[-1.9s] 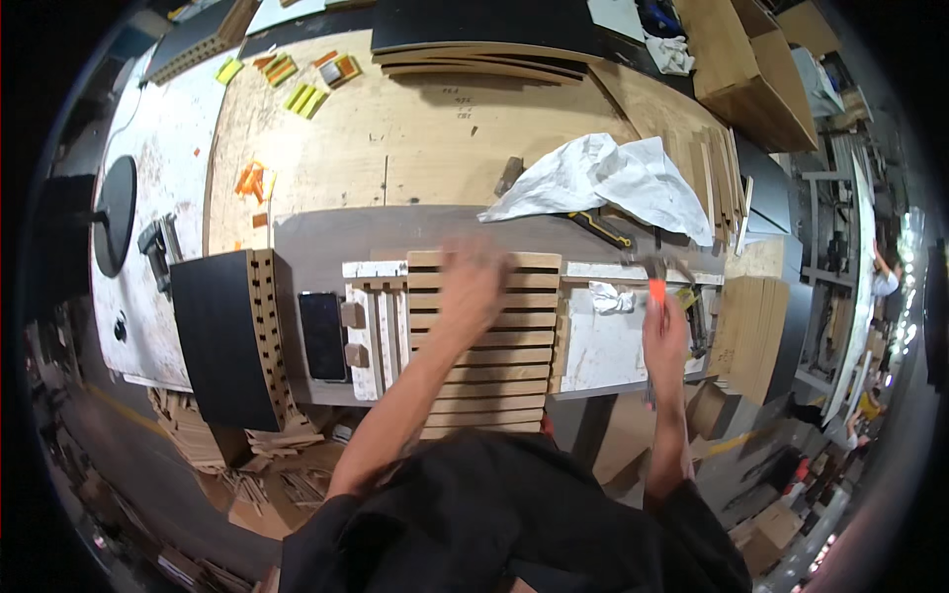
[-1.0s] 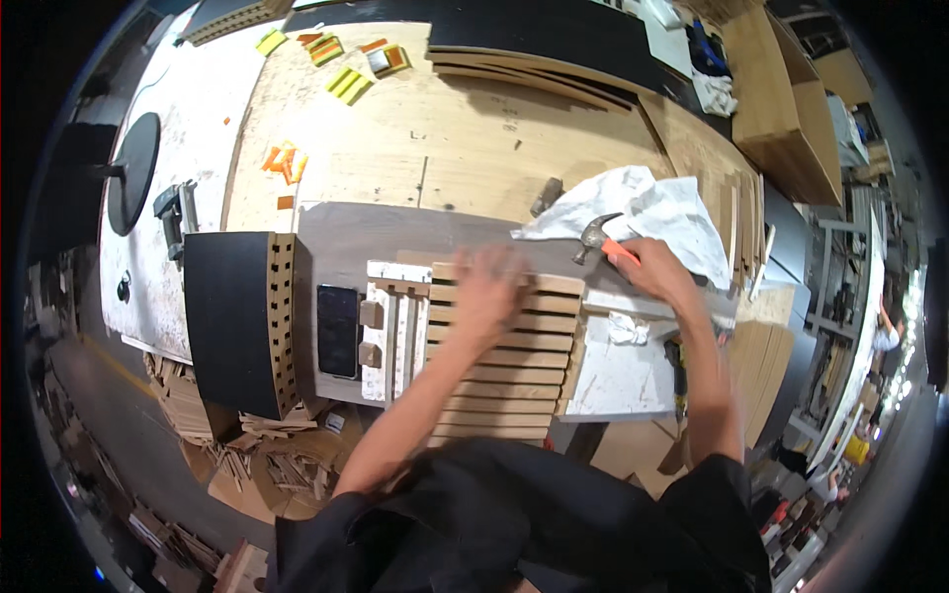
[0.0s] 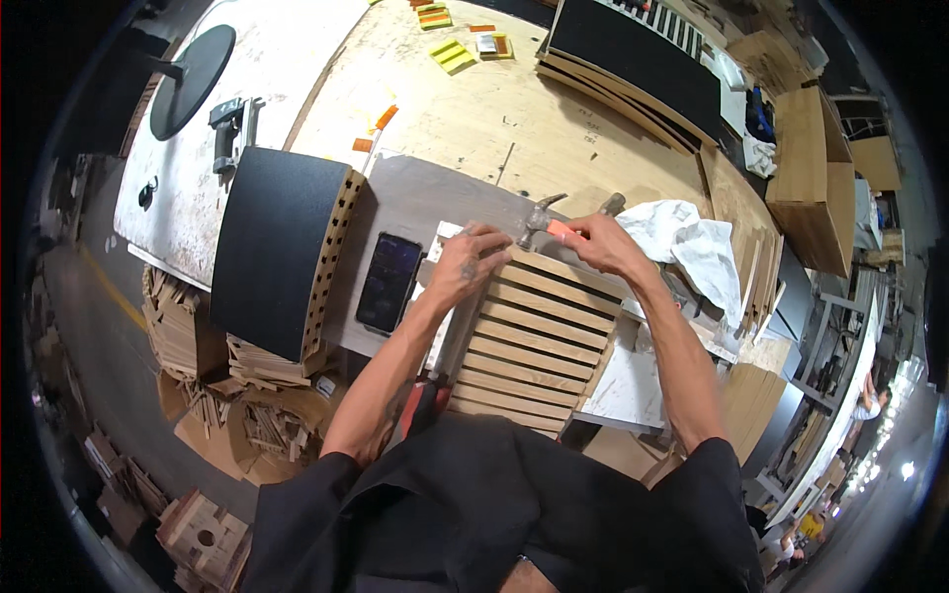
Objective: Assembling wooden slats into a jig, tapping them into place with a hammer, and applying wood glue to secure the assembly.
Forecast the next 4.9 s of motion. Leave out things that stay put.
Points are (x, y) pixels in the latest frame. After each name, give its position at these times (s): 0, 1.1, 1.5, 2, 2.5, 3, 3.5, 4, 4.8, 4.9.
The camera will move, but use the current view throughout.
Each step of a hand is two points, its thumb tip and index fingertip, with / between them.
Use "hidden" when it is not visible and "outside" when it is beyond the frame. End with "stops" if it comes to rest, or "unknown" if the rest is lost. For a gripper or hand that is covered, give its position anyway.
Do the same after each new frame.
claw hammer with orange and black handle: (584, 242) (638, 360) (634, 357) (638, 366) (619, 385) (614, 394) (615, 391) (611, 405) (618, 413) (610, 414)
left hand: (510, 257)/(506, 241) (521, 274)/(499, 251) (519, 258)/(500, 245) (519, 260)/(497, 245) (504, 301)/(482, 281) (501, 296)/(489, 278) (499, 297)/(486, 278) (488, 314)/(478, 296) (489, 335)/(473, 311) (490, 331)/(477, 309)
right hand: (563, 238)/(570, 239) (652, 325)/(643, 326) (644, 328)/(633, 330) (656, 341)/(648, 339) (632, 357)/(623, 358) (624, 366)/(619, 365) (623, 368)/(619, 370) (622, 384)/(617, 381) (630, 389)/(623, 388) (621, 393)/(614, 392)

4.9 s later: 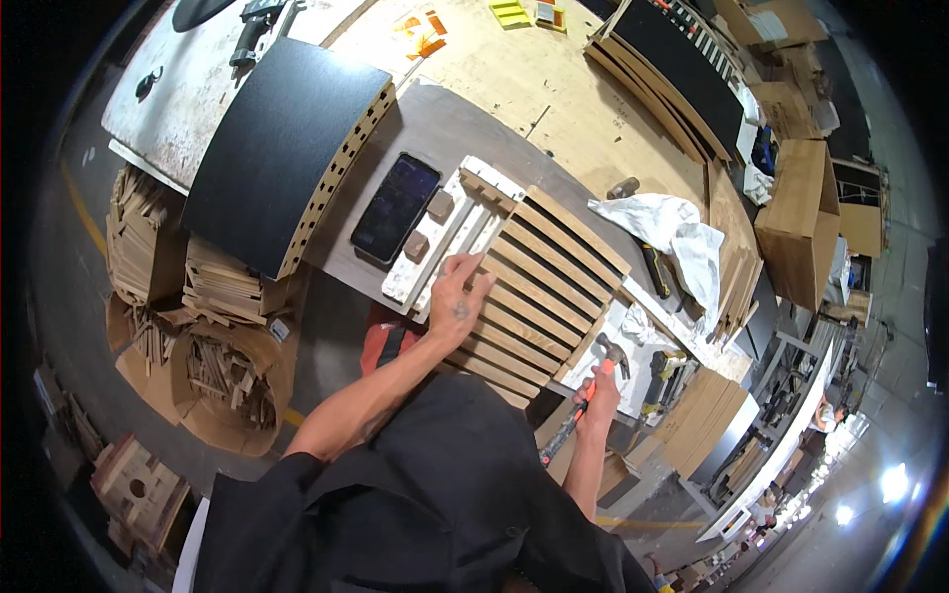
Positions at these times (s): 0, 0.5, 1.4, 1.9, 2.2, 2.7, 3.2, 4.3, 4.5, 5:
claw hammer with orange and black handle: (590, 390) (588, 388) (572, 401) (572, 398) (575, 411) (554, 410) (562, 425) (542, 434) (544, 431) (541, 439)
left hand: (492, 279)/(481, 255) (490, 277)/(481, 256) (475, 290)/(463, 269) (481, 289)/(469, 266) (476, 296)/(453, 272) (462, 301)/(452, 285) (458, 321)/(445, 305) (448, 330)/(438, 313) (453, 333)/(441, 316) (443, 343)/(428, 328)
right hand: (604, 370)/(596, 369) (600, 363)/(590, 360) (593, 382)/(586, 376) (589, 373)/(580, 368) (593, 390)/(584, 384) (572, 386)/(561, 382) (578, 405)/(570, 400) (565, 413)/(555, 407) (563, 411)/(554, 405) (553, 421)/(544, 415)

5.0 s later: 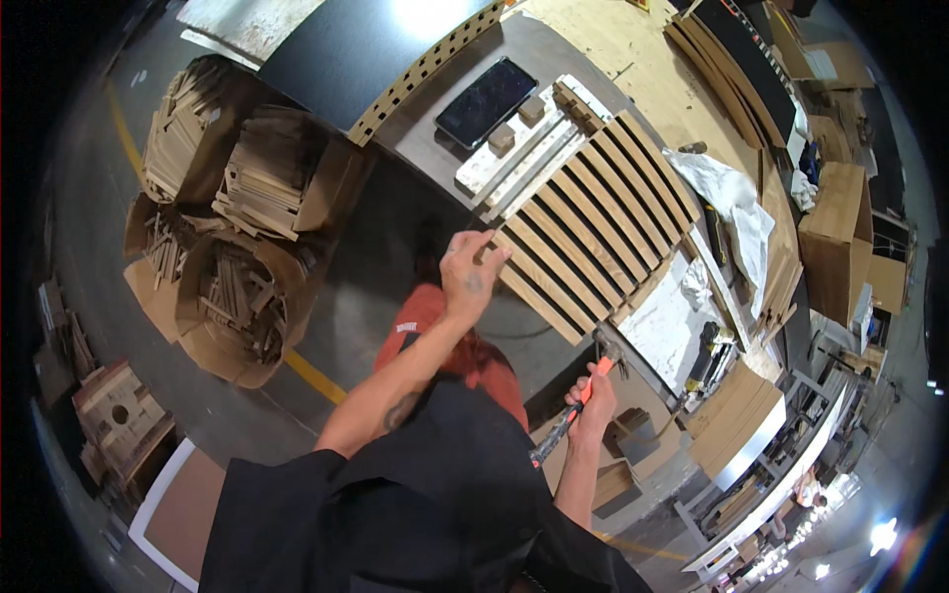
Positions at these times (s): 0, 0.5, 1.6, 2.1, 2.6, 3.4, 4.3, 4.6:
claw hammer with orange and black handle: (586, 393) (576, 392) (559, 442) (690, 236) (682, 323) (622, 379) (696, 286) (692, 287)
black panel with wooden slats: (596, 225) (593, 228) (595, 226) (601, 229) (606, 241) (633, 209) stops
left hand: (505, 253)/(491, 236) (506, 248)/(493, 229) (525, 272)/(512, 287) (506, 259)/(513, 259) (531, 193)/(513, 166) (569, 219)/(566, 207) (642, 137)/(619, 123) (641, 135)/(618, 126)
right hand: (604, 371)/(593, 366) (595, 371)/(586, 364) (581, 427)/(575, 427) (682, 213)/(681, 217) (678, 294)/(673, 298) (642, 353)/(631, 358) (708, 259)/(699, 262) (708, 262)/(700, 263)

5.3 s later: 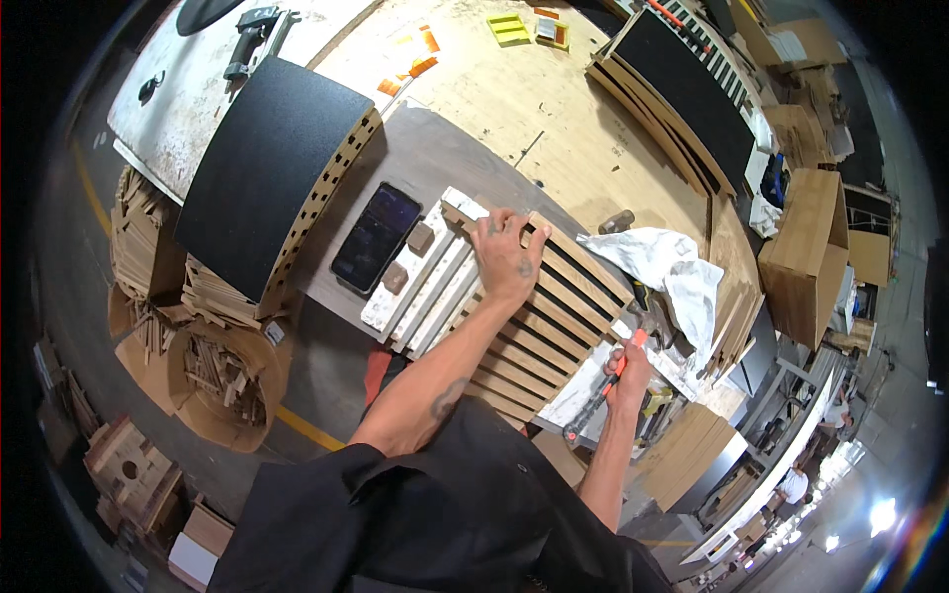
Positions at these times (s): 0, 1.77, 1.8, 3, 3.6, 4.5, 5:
claw hammer with orange and black handle: (618, 368) (597, 397) (597, 397) (584, 413) (579, 423) (557, 420) (576, 411)
left hand: (547, 234)/(526, 222) (516, 282)/(495, 252) (518, 282)/(497, 250) (494, 298)/(480, 278) (464, 331)/(455, 301) (485, 314)/(477, 278) (483, 312)/(483, 278)
right hand: (633, 341)/(623, 342) (609, 374)/(600, 374) (609, 373)/(599, 373) (594, 388)/(585, 389) (587, 402)/(576, 403) (576, 396)/(568, 395) (590, 391)/(583, 386)

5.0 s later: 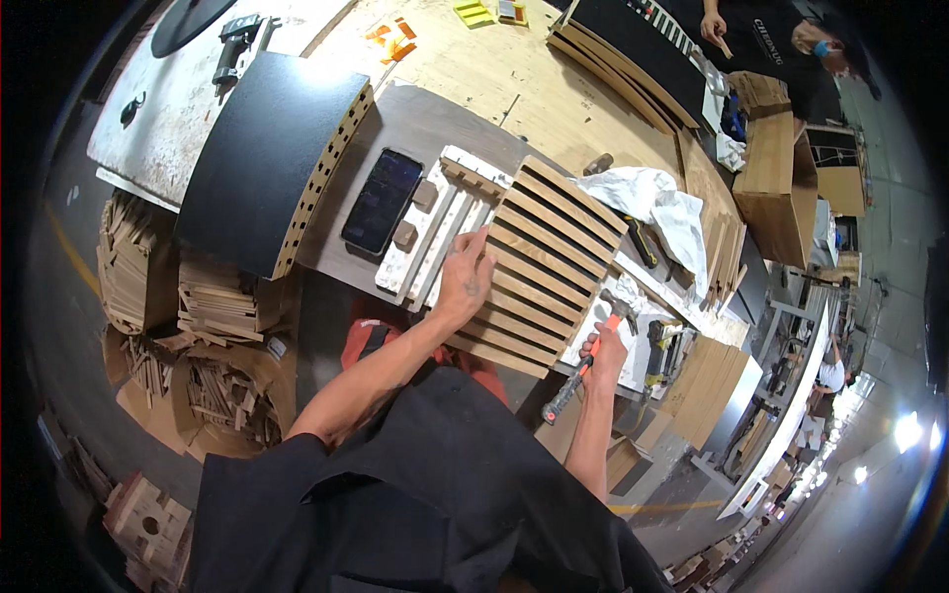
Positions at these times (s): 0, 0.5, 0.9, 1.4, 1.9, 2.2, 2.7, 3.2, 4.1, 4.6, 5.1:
claw hammer with orange and black handle: (596, 350) (606, 332) (591, 382) (582, 376) (575, 372) (591, 373) (558, 301) (523, 278) (630, 235) (597, 308) (697, 359)
black panel with wooden slats: (535, 267) (534, 269) (525, 267) (534, 271) (539, 272) (532, 272) (524, 275) (528, 274) (510, 291) (603, 237) (624, 325)
left hand: (492, 258)/(486, 227) (500, 247)/(494, 211) (417, 303)/(416, 304) (479, 277)/(466, 260) (477, 276)/(463, 260) (464, 290)/(446, 271) (526, 337)/(523, 306) (527, 336)/(523, 304) (452, 355)/(423, 331) (664, 278)/(667, 253) (584, 349)/(629, 326)
right hand: (606, 327)/(597, 325) (616, 306)/(606, 306) (599, 357)/(593, 361) (591, 355)/(581, 358) (585, 349)/(574, 351) (596, 355)/(588, 354) (538, 294)/(540, 286) (502, 281)/(503, 264) (598, 216)/(595, 202) (590, 298)/(579, 276) (679, 331)/(700, 307)

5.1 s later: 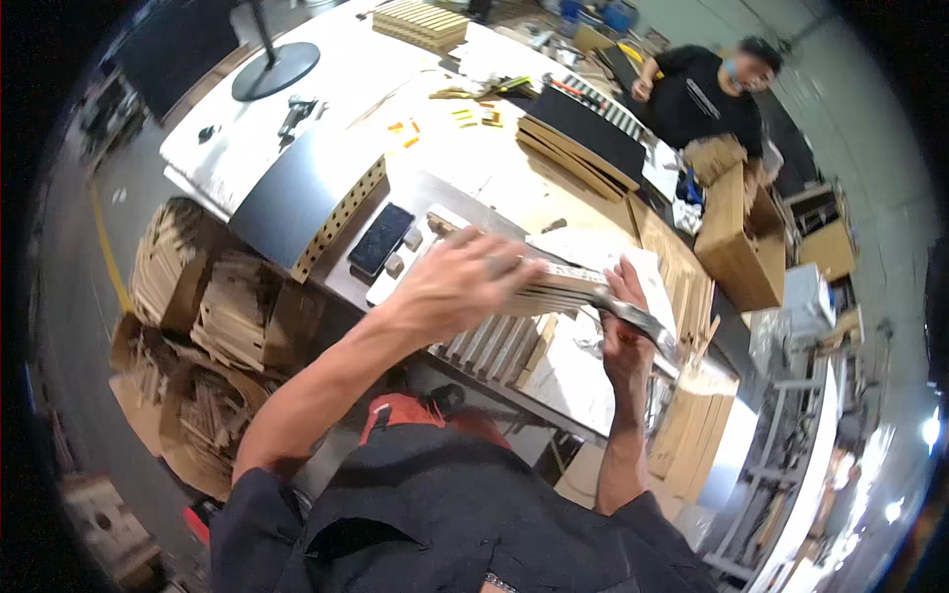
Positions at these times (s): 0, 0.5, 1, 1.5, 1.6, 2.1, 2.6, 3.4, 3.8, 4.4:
claw hammer with orange and black handle: (638, 338) (622, 331) (686, 311) (676, 327) (673, 317) (630, 304) (592, 396) (661, 384) hidden hidden
black panel with wooden slats: (552, 292) (525, 269) (531, 263) (541, 263) (536, 261) (507, 266) (549, 269) (471, 248) (453, 226) (465, 232)
left hand: (506, 285)/(539, 264) (440, 250)/(445, 228) (542, 282)/(601, 263) (533, 273)/(585, 260) (529, 275)/(582, 259) (444, 250)/(492, 242) (541, 266)/(562, 223) (311, 247)/(326, 233) (301, 272)/(320, 248) (299, 273)/(306, 243)
right hand: (611, 307)/(620, 275) (606, 291)/(616, 265) (661, 289)/(667, 285) (657, 300)/(661, 297) (652, 293)/(657, 295) (607, 280)/(611, 272) (585, 371)/(588, 363) (600, 302)/(621, 264) (597, 356)/(634, 320) (633, 236)/(683, 167)

